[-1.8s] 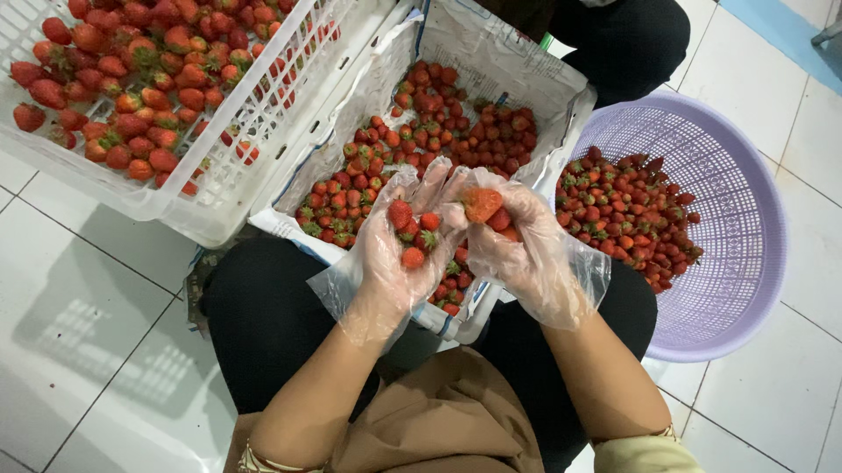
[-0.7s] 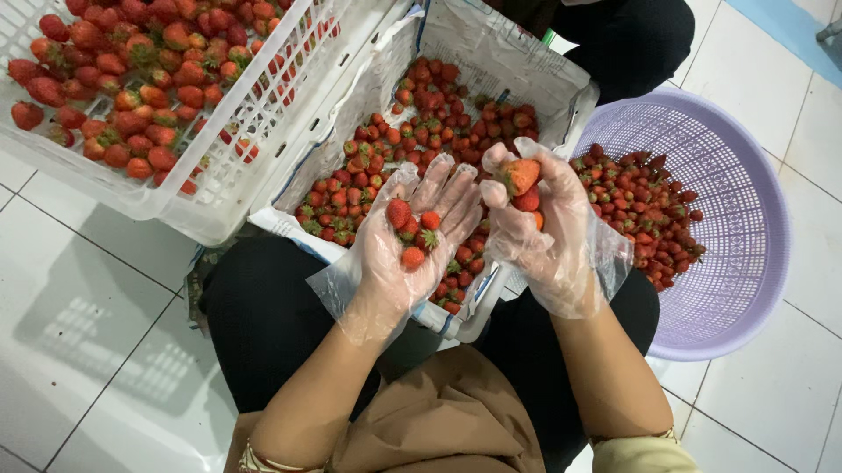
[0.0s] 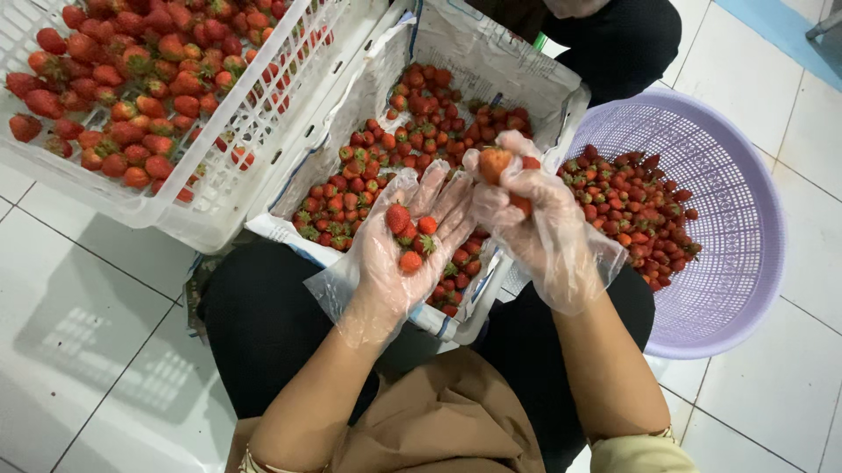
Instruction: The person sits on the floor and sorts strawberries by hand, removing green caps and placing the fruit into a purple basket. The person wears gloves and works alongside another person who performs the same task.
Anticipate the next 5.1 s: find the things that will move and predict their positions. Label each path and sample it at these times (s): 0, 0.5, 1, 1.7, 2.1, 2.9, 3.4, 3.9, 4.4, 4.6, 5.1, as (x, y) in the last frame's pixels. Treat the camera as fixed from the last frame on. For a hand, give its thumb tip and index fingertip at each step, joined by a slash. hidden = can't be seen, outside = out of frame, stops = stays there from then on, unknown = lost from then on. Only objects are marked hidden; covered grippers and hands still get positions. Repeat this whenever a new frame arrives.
handful of large strawberries: (507, 175) (503, 181) (504, 170) (557, 126) (555, 131) (554, 133) (499, 158) (459, 149) (504, 145) (513, 146) (322, 31)
handful of small strawberries: (412, 238) (412, 237) (412, 236) (409, 236) (407, 237) (406, 236) (401, 238) (395, 234) (394, 237) stops
left hand: (395, 184)/(442, 165) (395, 183)/(440, 166) (396, 186)/(441, 168) (394, 188)/(433, 171) (393, 190)/(433, 171) (392, 191)/(433, 172) (385, 195)/(424, 175) (373, 192)/(415, 169) (378, 192)/(414, 172) (382, 193)/(415, 174) (385, 199)/(395, 202)
right hand: (512, 179)/(507, 144) (500, 191)/(507, 163) (517, 144)/(501, 153) (580, 107)/(551, 93) (579, 118)/(548, 99) (575, 120)/(547, 107) (511, 137)/(492, 126) (467, 133)/(454, 120) (517, 128)/(503, 112) (530, 111)/(507, 102) (321, 27)/(307, 12)

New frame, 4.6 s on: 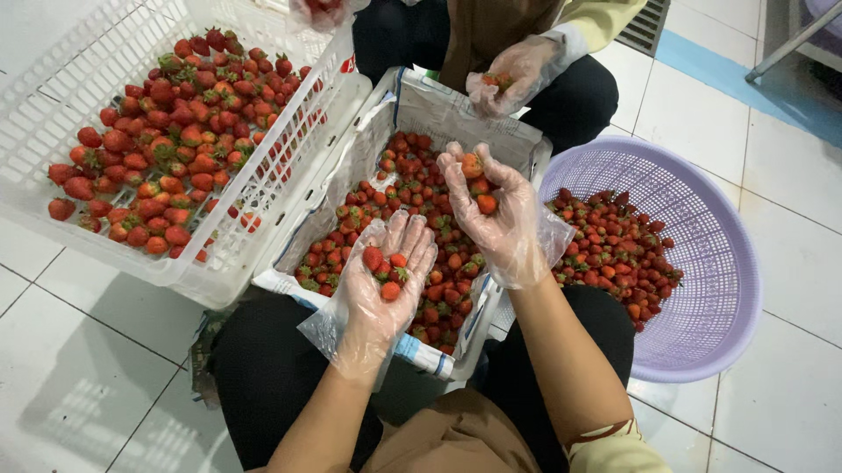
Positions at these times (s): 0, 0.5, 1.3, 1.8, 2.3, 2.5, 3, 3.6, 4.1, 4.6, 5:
handful of large strawberries: (479, 184) (318, 109) hidden hidden hidden hidden hidden hidden hidden hidden hidden
handful of small strawberries: (388, 272) (389, 275) (395, 263) (411, 272) (399, 268) (403, 271) (404, 276) (398, 273) (397, 276) (394, 276) (402, 275)
bunch of red strawberries: hidden hidden hidden hidden (442, 229) (439, 222) (439, 223) (450, 221) (424, 246) (457, 214) (435, 225)
left hand: (374, 232)/(401, 214) (377, 237)/(385, 239) (371, 225)/(407, 200) (393, 240)/(410, 228) (372, 221)/(413, 197) (375, 225)/(406, 201) (374, 228)/(422, 211) (366, 227)/(413, 204) (368, 226)/(414, 205) (369, 223)/(412, 202) (386, 232)/(408, 210)
right hand: (489, 155)/(469, 150) (317, 106)/(306, 96) (570, 204)/(580, 182) (401, 240)/(393, 228) (453, 228)/(438, 215) (437, 224)/(427, 219) (437, 216)/(428, 215) (458, 189)/(447, 214) (418, 241)/(426, 254) (462, 174)/(435, 203) (406, 245)/(412, 233)

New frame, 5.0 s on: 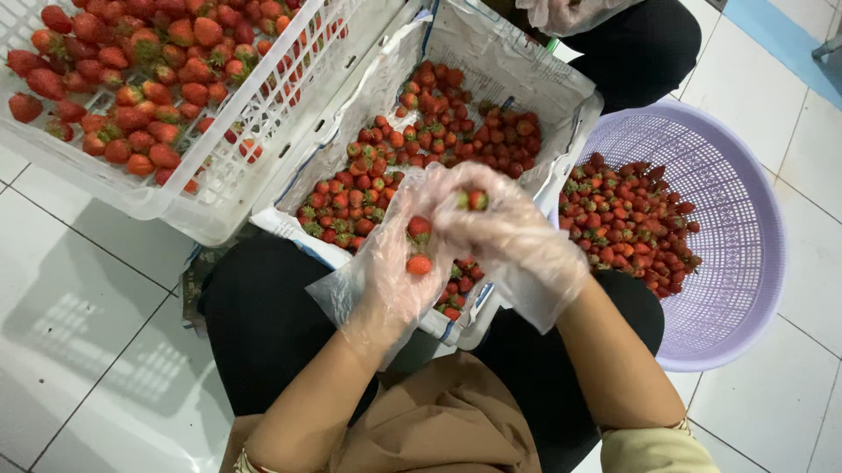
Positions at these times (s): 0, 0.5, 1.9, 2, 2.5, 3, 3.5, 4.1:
handful of small strawberries: (418, 247) (420, 267) (450, 196) (464, 194) hidden hidden hidden hidden
bunch of red strawberries: (474, 200) (475, 212) (483, 181) (486, 205) hidden hidden hidden hidden
left hand: (407, 195)/(434, 171) (400, 194)/(440, 179) (398, 193)/(441, 171) (390, 190)/(428, 169) (393, 142)/(378, 126) (292, 145)/(347, 113) (284, 145)/(340, 101) (284, 148)/(333, 104)
right hand: (435, 221)/(443, 205) (464, 178)/(442, 185) (450, 193)/(460, 181) (464, 183)/(473, 180) (627, 172)/(669, 137) (440, 162)/(458, 122) (432, 192)/(457, 149) (434, 186)/(454, 163)

